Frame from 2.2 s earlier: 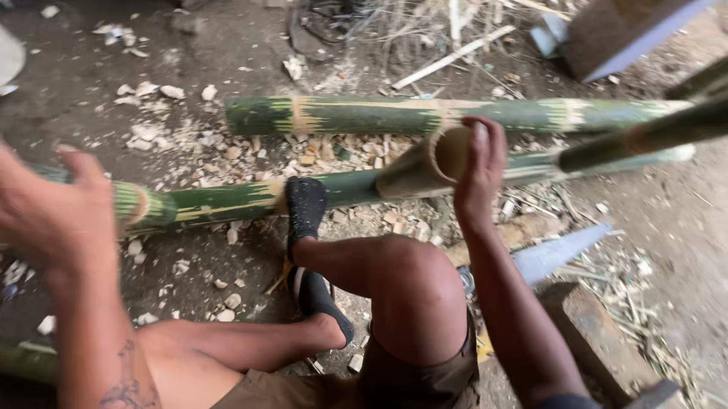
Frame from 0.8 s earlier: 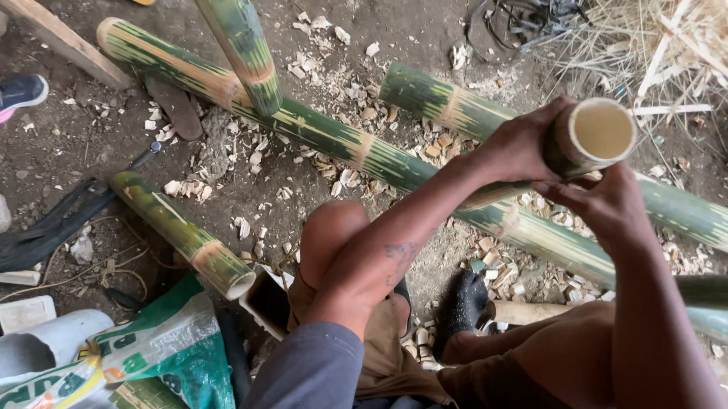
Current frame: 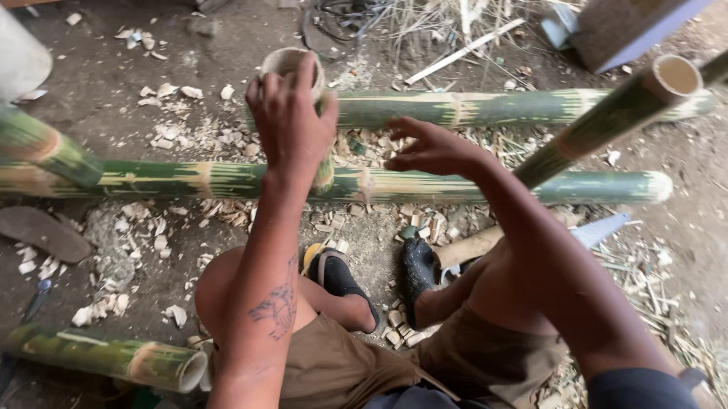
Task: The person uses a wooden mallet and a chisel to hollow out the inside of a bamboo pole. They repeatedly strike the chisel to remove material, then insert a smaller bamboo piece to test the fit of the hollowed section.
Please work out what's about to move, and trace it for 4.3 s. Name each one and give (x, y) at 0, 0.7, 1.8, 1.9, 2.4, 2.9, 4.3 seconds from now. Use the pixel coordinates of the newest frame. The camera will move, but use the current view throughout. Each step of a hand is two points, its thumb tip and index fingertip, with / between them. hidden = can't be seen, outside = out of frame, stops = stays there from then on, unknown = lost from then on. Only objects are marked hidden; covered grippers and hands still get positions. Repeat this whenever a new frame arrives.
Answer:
long green bamboo pole with cut holes: (478, 109) (478, 109) (462, 130) (462, 132) (459, 79) outside outside
left hand: (329, 95)/(306, 60) (361, 71)/(349, 61) (360, 124)/(358, 156) (359, 126)/(358, 149) (331, 63)/(319, 56) outside outside
right hand: (388, 169)/(386, 127) (433, 158)/(437, 148) (432, 139)/(444, 131) (453, 131)/(470, 135) (571, 95)/(548, 101) (511, 41)/(457, 34) (515, 51)/(461, 64)

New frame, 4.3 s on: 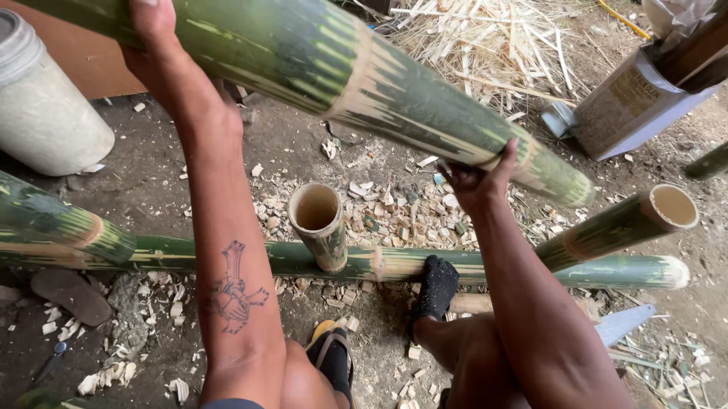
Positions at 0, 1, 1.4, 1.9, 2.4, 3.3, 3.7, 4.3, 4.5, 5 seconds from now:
long green bamboo pole with cut holes: (370, 85) (383, 107) (393, 93) (453, 116) (426, 111) (388, 114) (390, 113) (404, 100) (392, 106) (392, 102)
left hand: (155, 13)/outside (214, 176)/(232, 141) (215, 187)/(244, 150) (234, 176)/(268, 157) (187, 158)/(218, 128) (176, 171)/(208, 140) (182, 170)/(222, 120) (312, 177)/(321, 163) (304, 173)/(319, 155) (221, 149)/(259, 115)
right hand: (517, 147)/(467, 153) (487, 79)/(543, 75) (474, 80)/(523, 72) (500, 107)/(505, 94) (543, 113)/(517, 85) (490, 114)/(526, 85) (497, 111)/(525, 85) (439, 108)/(472, 101) (410, 122)/(462, 96) (443, 110)/(488, 99)

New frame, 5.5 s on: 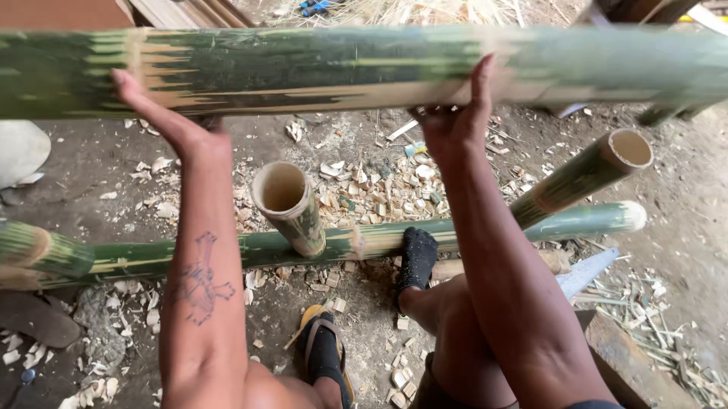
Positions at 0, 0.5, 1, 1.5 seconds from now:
long green bamboo pole with cut holes: (353, 68) (285, 65) (287, 65) (284, 51)
left hand: (117, 83)/(144, 69) (205, 17)/(166, 5) (218, 19)/(165, 23) (192, 13)/outside
right hand: (495, 65)/(461, 79) (446, 120)/(406, 147) (439, 120)/(410, 150) (448, 101)/(412, 120)

